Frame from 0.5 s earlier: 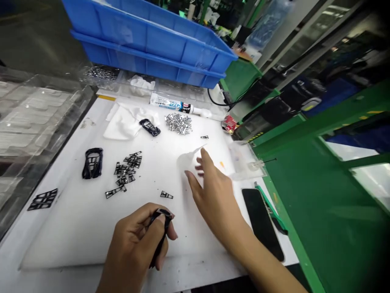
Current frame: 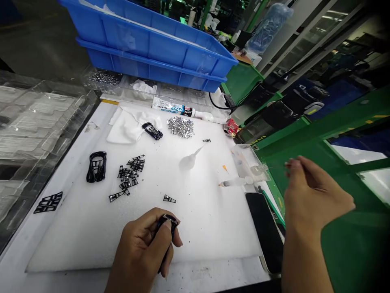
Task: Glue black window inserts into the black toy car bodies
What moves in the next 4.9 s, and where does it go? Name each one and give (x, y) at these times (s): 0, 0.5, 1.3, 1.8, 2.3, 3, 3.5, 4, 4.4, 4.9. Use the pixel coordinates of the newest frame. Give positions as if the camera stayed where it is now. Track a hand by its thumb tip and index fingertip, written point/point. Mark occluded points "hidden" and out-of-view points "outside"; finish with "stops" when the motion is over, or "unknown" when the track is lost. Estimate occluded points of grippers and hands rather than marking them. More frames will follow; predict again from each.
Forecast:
black toy car body: (166, 232) (165, 225) (163, 224) (163, 223) (164, 225) (163, 226) (164, 228) (167, 230) (164, 231) (175, 222)
clear syringe with orange tip: (238, 182) (238, 182) (238, 182) (238, 182) (238, 182) (238, 182) (238, 182) (238, 182) (252, 177) (235, 194)
thin metal rod: (288, 165) (219, 198) (212, 206) (218, 216) (225, 226) (216, 214) (247, 183) (266, 164) stops
left hand: (171, 214)/(181, 234) (172, 213)/(180, 225) (171, 213)/(179, 226) (169, 213)/(178, 227) (173, 215)/(180, 226) (172, 215)/(181, 227) (172, 216)/(182, 231) (174, 215)/(181, 232) (170, 209)/(179, 225) (167, 212)/(177, 193)
right hand: (282, 159)/(290, 154) (229, 199)/(240, 177) (213, 203)/(207, 189) unknown

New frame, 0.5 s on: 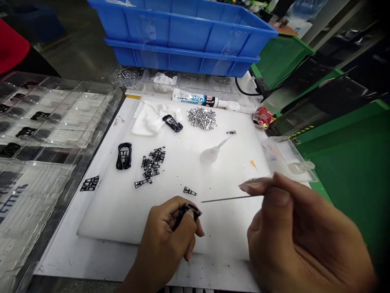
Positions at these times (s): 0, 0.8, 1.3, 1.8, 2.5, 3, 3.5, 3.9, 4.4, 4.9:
black toy car body: (186, 216) (184, 215) (184, 215) (185, 217) (184, 217) (185, 219) (188, 221) (186, 222) (196, 215) (197, 216)
clear syringe with orange tip: (272, 179) (272, 179) (272, 179) (272, 179) (272, 179) (272, 179) (272, 179) (293, 177) (271, 194) (251, 200)
thin metal rod: (250, 196) (240, 204) (248, 216) (257, 228) (245, 213) (286, 183) (315, 162) stops
left hand: (193, 206)/(201, 219) (192, 206)/(200, 220) (191, 206)/(199, 220) (194, 208)/(202, 220) (193, 207)/(203, 221) (194, 209)/(203, 225) (195, 208)/(203, 226) (191, 202)/(200, 219) (189, 204)/(199, 186) (190, 204)/(197, 185)
right hand: (263, 198)/(282, 173) (241, 201)/(236, 184) unknown

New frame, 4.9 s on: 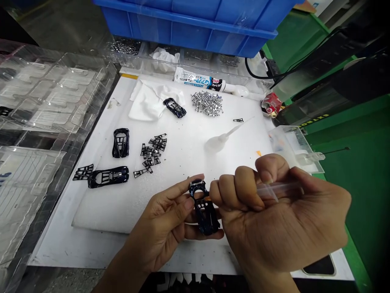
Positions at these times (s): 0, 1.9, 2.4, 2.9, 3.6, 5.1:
black toy car body: (204, 208) (203, 207) (203, 205) (204, 205) (202, 205) (187, 240)
clear syringe with orange tip: (265, 192) hidden hidden (294, 202) (268, 207) (290, 173)
left hand: (197, 196)/(204, 175) (196, 196)/(205, 177) (195, 193)/(205, 177) (196, 195)/(206, 174) (196, 196)/(202, 174) (174, 210)/(205, 191)

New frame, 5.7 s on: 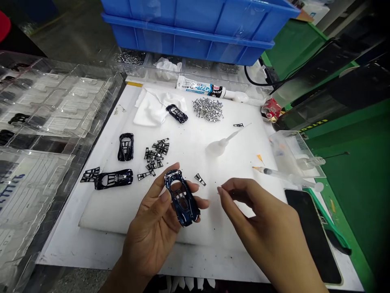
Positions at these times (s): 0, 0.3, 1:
black toy car body: (182, 198) (173, 198) (190, 199)
black window insert: (200, 179) (200, 179) (197, 199)
left hand: (170, 187)/(177, 167) (162, 186)/(165, 164) (181, 191)/(182, 168)
right hand: (218, 192)/(219, 190) (201, 183)/(200, 180) (219, 220)/(203, 203)

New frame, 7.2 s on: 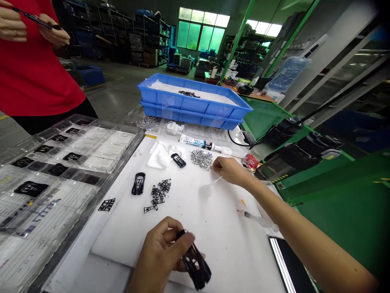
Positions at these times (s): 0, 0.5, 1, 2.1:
black toy car body: (194, 260) (190, 234) (189, 224) (189, 244)
small silver pin: (212, 166) (216, 164) (204, 224) (190, 226)
left hand: (196, 230)/(184, 237) (198, 220)/(196, 230) (198, 229)/(202, 218) (190, 226)/(190, 232)
right hand: (209, 168)/(212, 165) (218, 161)/(222, 161) (208, 240)/(206, 233) (194, 227)/(196, 235)

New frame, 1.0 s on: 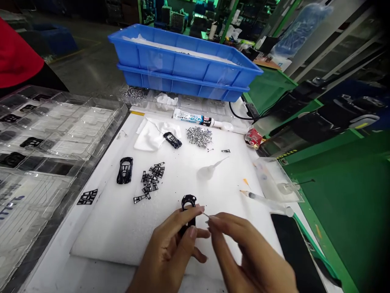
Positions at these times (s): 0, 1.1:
black toy car body: (188, 215) (187, 238)
small silver pin: (206, 215) (189, 217)
left hand: (199, 221)/(203, 206) (189, 216)/(188, 221)
right hand: (210, 233)/(209, 227) (194, 220)/(196, 225)

